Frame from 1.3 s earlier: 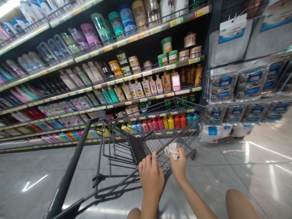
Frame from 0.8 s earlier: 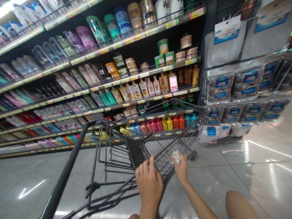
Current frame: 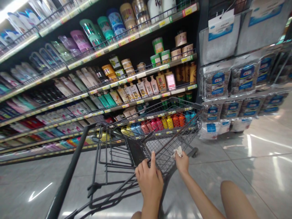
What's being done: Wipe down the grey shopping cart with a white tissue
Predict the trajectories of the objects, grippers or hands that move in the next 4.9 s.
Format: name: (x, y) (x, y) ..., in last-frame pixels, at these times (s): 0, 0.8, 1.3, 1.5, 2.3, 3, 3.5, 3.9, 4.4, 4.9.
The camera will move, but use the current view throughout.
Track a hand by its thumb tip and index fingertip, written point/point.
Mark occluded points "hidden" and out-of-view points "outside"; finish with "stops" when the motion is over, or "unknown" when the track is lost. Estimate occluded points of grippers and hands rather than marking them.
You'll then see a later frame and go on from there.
white tissue: (178, 151) (172, 145) (169, 153) (166, 157) (163, 163) (171, 164) (166, 156) (165, 156) (161, 160) (166, 161)
grey wire shopping cart: (136, 153) (135, 153) (131, 159) (130, 160) (124, 167) (124, 166) (126, 165) (125, 166) (126, 165) (128, 163)
left hand: (153, 168)/(153, 152) (157, 153)/(155, 151) (151, 161)/(151, 158) (148, 164)/(147, 161) (144, 175)/(141, 168) (151, 170)/(149, 160) (151, 169)/(150, 159) (151, 169)/(150, 159) stops
right hand: (175, 151)/(175, 152) (169, 146)/(169, 148) (166, 153)/(167, 155) (164, 158)/(165, 157) (163, 166)/(162, 161) (170, 162)/(171, 164) (164, 157)/(165, 157) (162, 157)/(162, 154) (162, 161)/(159, 157) (168, 163)/(164, 159)

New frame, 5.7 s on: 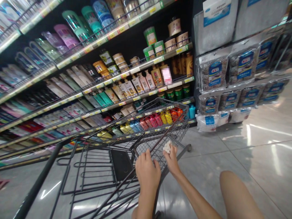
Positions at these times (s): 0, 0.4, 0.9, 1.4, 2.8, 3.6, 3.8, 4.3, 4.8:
white tissue: (167, 147) (165, 146) (171, 154) (171, 153) (167, 149) (174, 144) (171, 144) (169, 141) (167, 142)
left hand: (151, 160)/(149, 150) (152, 161)/(149, 151) (151, 161)/(149, 151) (151, 161)/(149, 151) (152, 162)/(149, 151) (153, 159)/(149, 148) (157, 158)/(153, 145) stops
right hand: (165, 151)/(167, 144) (162, 149)/(163, 146) (171, 156)/(170, 153) (169, 149)/(171, 149) (169, 151)/(166, 149) (173, 145)/(174, 143) (171, 145)/(170, 143) (167, 142)/(165, 143) (167, 143)/(163, 137)

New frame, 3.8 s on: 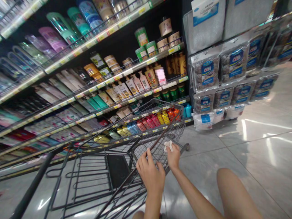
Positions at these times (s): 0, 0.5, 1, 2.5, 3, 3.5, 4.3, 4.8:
white tissue: (168, 145) (165, 144) (163, 145) (166, 144) (161, 145) (161, 147) (163, 146) (168, 153)
grey wire shopping cart: (121, 168) (122, 169) (122, 168) (122, 167) (121, 168) (120, 169) (118, 171) (115, 176)
left hand: (153, 162)/(149, 150) (154, 163)/(149, 149) (155, 164)/(149, 149) (154, 166)/(149, 150) (154, 167)/(149, 150) (154, 168)/(149, 151) (152, 171)/(148, 154) (147, 176)/(144, 158)
right hand: (168, 147)/(167, 145) (163, 145)/(162, 146) (163, 146)/(159, 140) (168, 149)/(165, 142) (161, 150)/(162, 140) (164, 149)/(162, 147) (164, 145)/(162, 143) (169, 151)/(168, 148)

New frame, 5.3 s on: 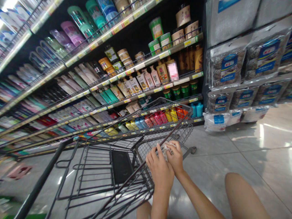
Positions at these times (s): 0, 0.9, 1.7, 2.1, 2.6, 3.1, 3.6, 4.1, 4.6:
white tissue: (166, 150) (171, 144) (167, 150) (169, 147) (171, 150) (171, 147) (173, 149) (171, 148) (170, 152)
right hand: (169, 149)/(164, 146) (171, 145)/(172, 146) (168, 153)/(167, 144) (167, 148)/(169, 141) (176, 151)/(169, 147) (177, 151)/(169, 145) (179, 152)/(171, 145) (175, 151)/(168, 149) (174, 153)/(169, 152)

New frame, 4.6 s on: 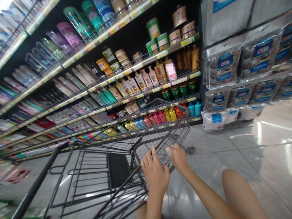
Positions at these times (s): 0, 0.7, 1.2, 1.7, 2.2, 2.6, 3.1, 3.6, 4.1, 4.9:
white tissue: (169, 151) (167, 154) (164, 152) (170, 154) (168, 138) (166, 140) (167, 140) (170, 142) (168, 144) (173, 137)
right hand: (173, 151)/(168, 151) (167, 155)/(165, 155) (165, 154)/(162, 153) (173, 155)/(169, 153) (170, 141)/(167, 135) (167, 148)/(167, 137) (170, 144)/(167, 144) (175, 146)/(170, 145) (172, 147)/(166, 141) (175, 141)/(173, 137)

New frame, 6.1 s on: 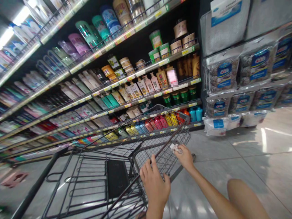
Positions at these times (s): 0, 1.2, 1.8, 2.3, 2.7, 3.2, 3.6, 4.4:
white tissue: (175, 148) (176, 147) (180, 143) (176, 151) (174, 155) (174, 153) (182, 155) (167, 155)
grey wire shopping cart: (120, 175) (122, 172) (122, 173) (122, 174) (122, 175) (121, 176) (119, 176) (109, 183)
left hand: (160, 173)/(154, 155) (161, 172)/(154, 155) (162, 172)/(154, 155) (162, 174)/(154, 155) (162, 174)/(155, 155) (161, 173)/(154, 155) (157, 173)/(153, 156) (146, 185)/(144, 169)
right hand: (177, 151)/(177, 152) (177, 151)/(174, 148) (181, 144)/(179, 139) (175, 153)/(173, 150) (173, 159)/(170, 155) (175, 153)/(174, 152) (181, 155)/(181, 156) (166, 153)/(168, 155)

